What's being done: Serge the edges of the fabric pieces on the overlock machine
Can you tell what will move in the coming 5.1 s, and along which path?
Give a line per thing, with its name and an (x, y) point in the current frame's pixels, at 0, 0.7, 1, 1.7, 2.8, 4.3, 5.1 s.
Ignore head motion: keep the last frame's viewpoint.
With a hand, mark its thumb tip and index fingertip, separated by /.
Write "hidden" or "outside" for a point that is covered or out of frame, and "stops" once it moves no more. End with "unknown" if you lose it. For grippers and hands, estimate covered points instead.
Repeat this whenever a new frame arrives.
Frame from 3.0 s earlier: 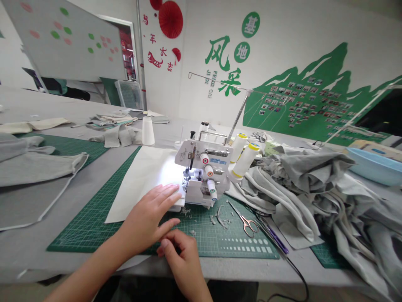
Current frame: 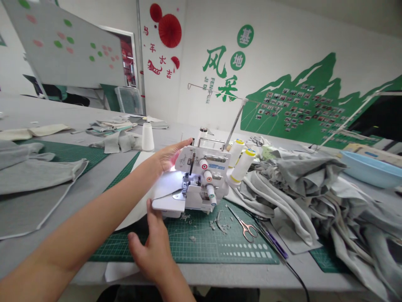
pale gray fabric piece: (138, 201) (138, 201) (138, 201) (137, 216) (150, 245) (149, 222) (136, 212)
right hand: (133, 238)/(148, 199) (133, 238)/(148, 199) (133, 238)/(148, 200) (150, 241)/(149, 217) (178, 250)/(172, 251) (181, 217)/(180, 202) (183, 222)/(183, 203)

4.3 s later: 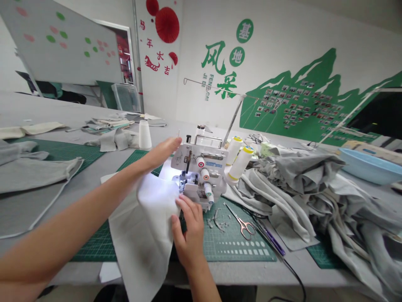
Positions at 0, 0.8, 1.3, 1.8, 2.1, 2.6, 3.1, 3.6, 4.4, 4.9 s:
pale gray fabric piece: (143, 222) (129, 212) (127, 214) (127, 212) (125, 216) (129, 209) (129, 209) (129, 207) stops
left hand: (184, 139)/(184, 150) (180, 219)/(182, 196) (179, 218)/(182, 197) (180, 216)/(182, 196) (180, 216)/(182, 197) (179, 214)/(181, 196) (178, 213)/(183, 197) (176, 212)/(181, 198) stops
right hand: (176, 216)/(176, 201) (179, 222)/(178, 203) (178, 221)/(178, 202) (179, 222)/(177, 202) (178, 223)/(177, 203) (179, 222)/(177, 202) (179, 223)/(181, 204) (168, 226)/(168, 241) (166, 229)/(164, 241) (166, 230)/(165, 242)

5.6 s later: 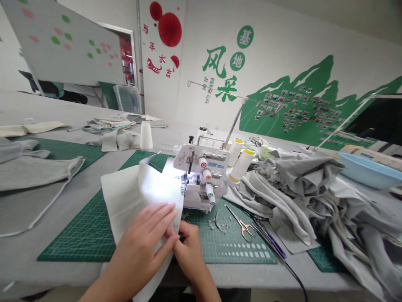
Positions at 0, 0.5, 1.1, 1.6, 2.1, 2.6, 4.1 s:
pale gray fabric piece: (139, 201) (139, 201) (138, 196) (140, 197) (142, 190) (143, 186) (144, 186)
left hand: (174, 233)/(180, 212) (174, 226)/(180, 204) (180, 217)/(181, 196) (169, 229)/(177, 209) (174, 221)/(180, 201) (177, 215)/(180, 195) (178, 239)/(181, 209)
right hand: (166, 230)/(166, 244) (160, 241)/(164, 251) (160, 256)/(151, 256) (159, 246)/(165, 251) (154, 247)/(157, 256) (154, 242)/(148, 247) (170, 224)/(163, 236)

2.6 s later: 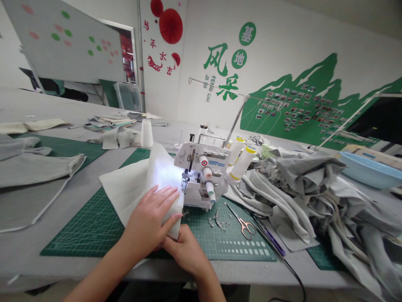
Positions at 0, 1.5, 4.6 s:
pale gray fabric piece: (144, 183) (145, 182) (144, 174)
left hand: (178, 212)/(181, 193) (179, 235)/(182, 205) (181, 209)/(183, 187)
right hand: (155, 237)/(149, 243) (171, 220)/(164, 232) unknown

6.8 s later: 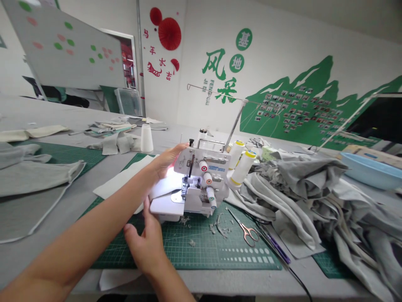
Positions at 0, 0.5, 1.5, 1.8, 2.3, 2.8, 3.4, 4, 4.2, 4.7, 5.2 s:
pale gray fabric piece: (137, 174) (134, 176) (140, 246) (141, 246) (141, 228) (138, 233) (126, 227) stops
left hand: (192, 144)/(193, 154) (175, 191)/(184, 188) (173, 214)/(185, 199) (171, 211)/(183, 199) (182, 144)/(189, 144) (186, 151)/(190, 151) (170, 220)/(180, 203) stops
right hand: (127, 229)/(144, 192) (131, 232)/(140, 200) (185, 233)/(186, 217) (177, 225)/(178, 204) (173, 222)/(175, 202) (172, 221)/(175, 203) (172, 237)/(173, 228) (152, 256)/(149, 262) (153, 256)/(150, 263) stops

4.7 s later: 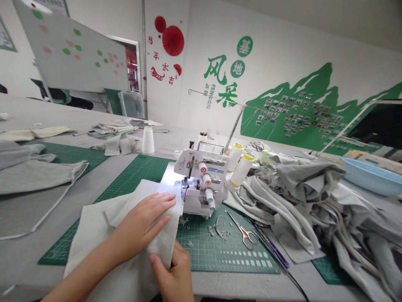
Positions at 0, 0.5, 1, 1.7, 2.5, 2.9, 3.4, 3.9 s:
pale gray fabric piece: (124, 223) (124, 223) (124, 223) (125, 221) (122, 226) (119, 232) (118, 238) (120, 237)
left hand: (168, 217)/(178, 204) (168, 217)/(178, 204) (169, 216)/(178, 203) (170, 216)/(179, 201) (168, 237)/(179, 213) (170, 231)/(179, 209) (176, 228)/(181, 205) (169, 254)/(179, 220)
right hand: (154, 256)/(149, 262) (154, 254)/(149, 261) (154, 254)/(150, 262) (156, 253)/(150, 257) (147, 271)/(147, 263) (141, 286)/(144, 267) (152, 271)/(154, 262) (158, 266)/(149, 276)

